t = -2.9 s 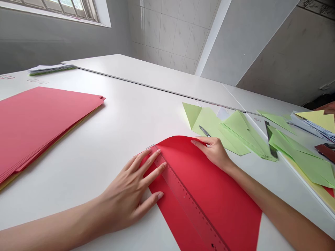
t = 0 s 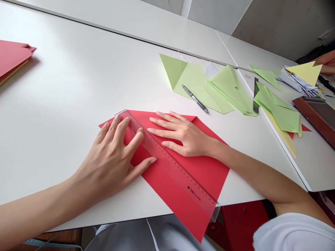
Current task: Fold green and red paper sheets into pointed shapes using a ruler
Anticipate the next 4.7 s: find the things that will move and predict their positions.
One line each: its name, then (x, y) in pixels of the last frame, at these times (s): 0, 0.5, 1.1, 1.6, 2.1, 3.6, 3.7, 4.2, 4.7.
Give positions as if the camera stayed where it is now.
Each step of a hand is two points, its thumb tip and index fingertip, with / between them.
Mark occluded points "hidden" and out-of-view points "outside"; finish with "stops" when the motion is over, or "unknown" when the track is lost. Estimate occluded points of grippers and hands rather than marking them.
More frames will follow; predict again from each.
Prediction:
left hand: (152, 157)/(147, 131) (151, 158)/(145, 131) (148, 156)/(154, 125) (149, 156)/(150, 128) (150, 157)/(154, 126) stops
right hand: (164, 141)/(148, 131) (166, 143)/(150, 131) (182, 135)/(163, 127) (183, 129)/(164, 125) (177, 132)/(158, 135) stops

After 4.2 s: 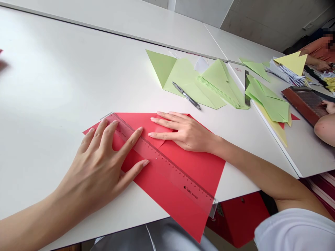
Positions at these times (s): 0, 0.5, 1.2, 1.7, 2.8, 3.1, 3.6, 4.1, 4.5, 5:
red folded paper sheet: (167, 164) (167, 164) (167, 164) (167, 164) (166, 163) (172, 169) (174, 167) (173, 167) (170, 167) (166, 166)
clear plastic ruler: (157, 161) (157, 161) (157, 161) (157, 161) (156, 161) (161, 168) (162, 170) (162, 170) (160, 167) (158, 165)
left hand: (142, 163)/(145, 128) (141, 161)/(146, 128) (142, 162)/(142, 129) (142, 162)/(144, 129) (141, 160)/(144, 129) (140, 161)/(139, 131) (140, 163)/(139, 132) (140, 163)/(139, 133) (137, 160)/(137, 132) (136, 160)/(136, 135)
right hand: (170, 131)/(150, 136) (170, 132)/(150, 136) (169, 133)/(150, 136) (169, 133)/(150, 136) (169, 133)/(150, 136) (168, 136)/(149, 138) (168, 138)/(148, 139) (168, 138)/(149, 139) (135, 163)/(130, 128) (110, 161)/(118, 115)

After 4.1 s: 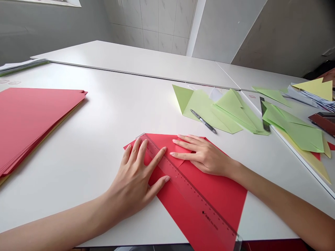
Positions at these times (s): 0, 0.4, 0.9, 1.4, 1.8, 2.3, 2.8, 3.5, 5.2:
red folded paper sheet: (194, 185) (191, 184) (187, 183) (189, 181) (188, 181) (189, 182) (190, 181) (193, 185) (194, 186)
clear plastic ruler: (183, 186) (182, 183) (179, 181) (180, 180) (180, 180) (179, 178) (180, 178) (102, 169) (112, 158)
left hand: (164, 176)/(166, 149) (162, 173)/(164, 148) (162, 173)/(162, 151) (164, 173)/(167, 146) (164, 173)/(166, 146) (162, 170)/(166, 145) (162, 170)/(166, 144) (125, 139)/(134, 125) (157, 156)/(143, 143)
right hand: (189, 156)/(172, 155) (161, 175)/(159, 145) (143, 171)/(151, 133) (177, 166)/(182, 135) (197, 158)/(200, 134) (172, 158)/(174, 134) (186, 157)/(187, 135) (191, 157)/(189, 136) (202, 145)/(202, 128)

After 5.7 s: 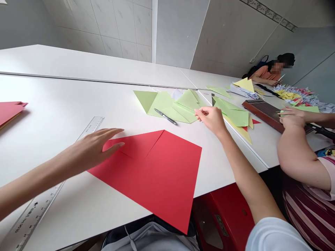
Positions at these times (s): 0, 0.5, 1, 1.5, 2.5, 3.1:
left hand: (119, 142)/(121, 134) (106, 124)/(96, 133) (106, 126)/(96, 136) (107, 127)/(98, 137) stops
right hand: (196, 111)/(196, 119) (193, 117)/(195, 125) (190, 120)/(193, 128) (190, 122)/(192, 129) (190, 123)/(190, 129) (190, 124)/(189, 128)

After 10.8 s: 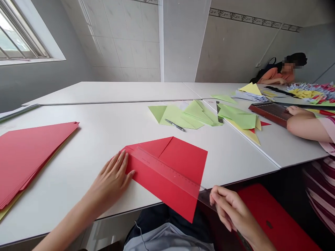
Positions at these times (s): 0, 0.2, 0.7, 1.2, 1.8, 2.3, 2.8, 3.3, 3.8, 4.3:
red folded paper sheet: (170, 171) (169, 169) (166, 167) (167, 165) (168, 165) (167, 166) (167, 166) (166, 165) stops
clear plastic ruler: (170, 174) (178, 183) (164, 180) (157, 179) (155, 172) (156, 172) (155, 170) (155, 168) (154, 168) (153, 166)
left hand: (133, 175)/(130, 155) (129, 164)/(129, 149) (135, 149)/(133, 142) (137, 150)/(135, 141) (135, 148)/(133, 142) unknown
right hand: (212, 192)/(214, 208) (202, 197)/(205, 219) (184, 201)/(182, 221) (169, 208)/(168, 232) (177, 202)/(169, 227) (176, 198)/(169, 225) (177, 195)/(166, 221) (179, 194)/(168, 217) (181, 194)/(168, 218) (179, 197)/(167, 213)

